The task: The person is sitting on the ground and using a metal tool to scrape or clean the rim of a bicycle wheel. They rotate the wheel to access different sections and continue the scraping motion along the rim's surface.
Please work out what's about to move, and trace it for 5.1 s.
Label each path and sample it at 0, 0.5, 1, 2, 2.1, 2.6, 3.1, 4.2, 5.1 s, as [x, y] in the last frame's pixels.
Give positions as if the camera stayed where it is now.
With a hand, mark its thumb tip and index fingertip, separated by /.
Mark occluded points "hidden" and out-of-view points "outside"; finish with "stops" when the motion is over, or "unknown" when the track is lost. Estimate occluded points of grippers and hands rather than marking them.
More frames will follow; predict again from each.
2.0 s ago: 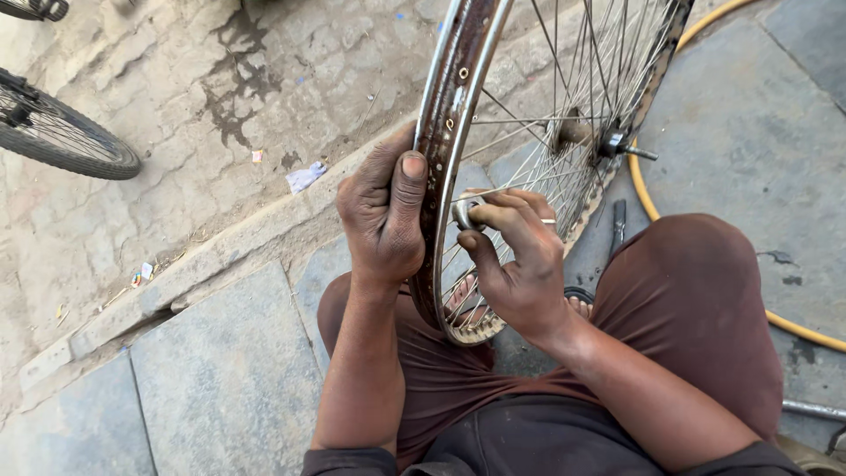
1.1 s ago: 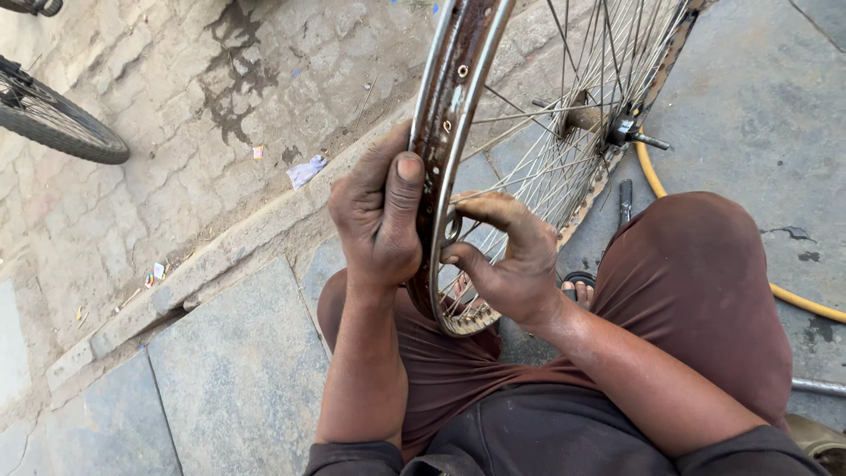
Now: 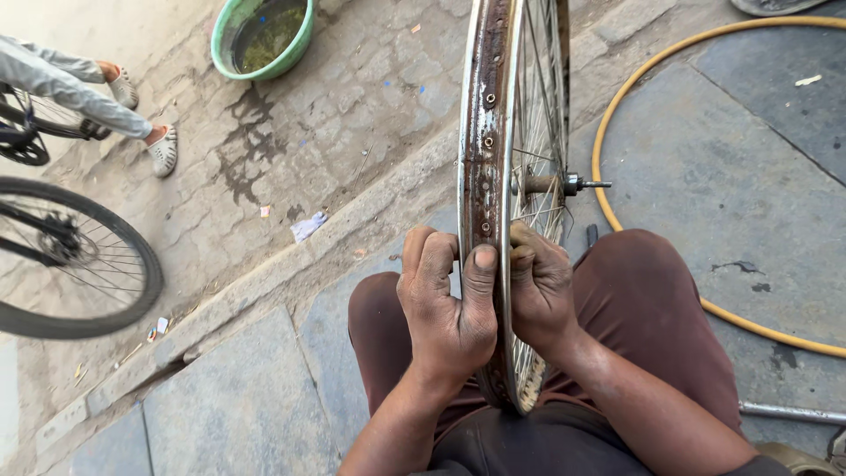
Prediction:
rusty spoked bicycle wheel without tire: [518, 185] [523, 182] [515, 183] [522, 191] [520, 191] [515, 193] [519, 183] [502, 175] [553, 151]
left hand: [490, 246]/[467, 265] [484, 254]/[465, 272] [443, 282]/[485, 259] [483, 263]/[522, 251] [484, 264]/[524, 254] [502, 236]/[545, 256] [505, 250]/[510, 252] [460, 260]/[465, 217] [453, 255]/[433, 220]
right hand: [511, 250]/[489, 251] [502, 243]/[485, 252] [502, 268]/[513, 241] [491, 276]/[508, 268] [491, 275]/[514, 271] [535, 274]/[533, 249] [503, 276]/[488, 253] [509, 261]/[512, 236] [481, 245]/[477, 232]

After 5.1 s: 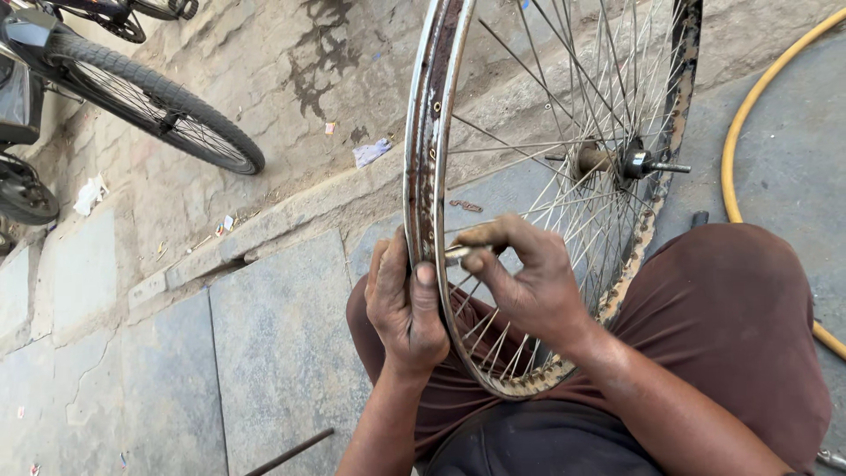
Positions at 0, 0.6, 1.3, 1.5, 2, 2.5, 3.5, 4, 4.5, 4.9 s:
rusty spoked bicycle wheel without tire: [562, 165] [531, 178] [492, 198] [492, 189] [499, 163] [551, 152] [535, 161] [592, 196] [586, 201] [594, 202]
small round metal spoke key: [457, 253] hidden hidden hidden hidden [477, 275] [408, 307] [485, 287] [476, 291] [477, 293]
black-handled screwdriver: [699, 219] [699, 219] [699, 219] [699, 219] [699, 219] [699, 219] [699, 219] [757, 262] [720, 313] [673, 380]
left hand: [424, 265]/[413, 223] [412, 302]/[433, 247] [441, 280]/[470, 279] [465, 247]/[484, 267] [461, 273]/[473, 227] [422, 275]/[428, 246] [374, 286]/[375, 250] [440, 305]/[453, 269] [440, 304]/[458, 272] [440, 298]/[459, 278]
right hand: [460, 257]/[461, 240] [479, 285]/[474, 262] [465, 316]/[462, 308] [452, 320]/[444, 312] [445, 295]/[440, 264] [483, 286]/[485, 259] [651, 309]/[658, 302] [682, 290]/[683, 286] unknown

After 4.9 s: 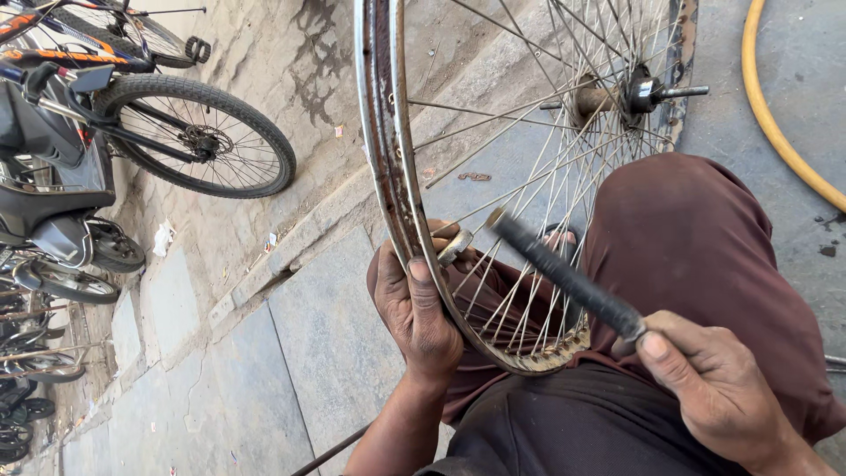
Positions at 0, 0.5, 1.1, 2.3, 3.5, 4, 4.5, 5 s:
small round metal spoke key: [455, 247] [460, 249] [460, 251] [455, 255] [470, 251] [471, 259] [475, 257] [466, 262]
black-handled screwdriver: [575, 284] [582, 260] [677, 432] [541, 301] [561, 305] [595, 299] [571, 312] [591, 305]
left hand: [416, 261]/[439, 238] [419, 264]/[437, 238] [420, 265]/[440, 236] [412, 277]/[433, 250] [433, 268]/[462, 256] [428, 270]/[456, 252] [436, 266]/[460, 254] [432, 266]/[445, 261]
right hand: [647, 339]/[627, 351] [661, 310]/[656, 292] [684, 433]/[665, 377] [515, 313]/[493, 237] [511, 297]/[505, 218] [564, 284]/[560, 228] [547, 300]/[528, 241] [542, 288]/[515, 250]

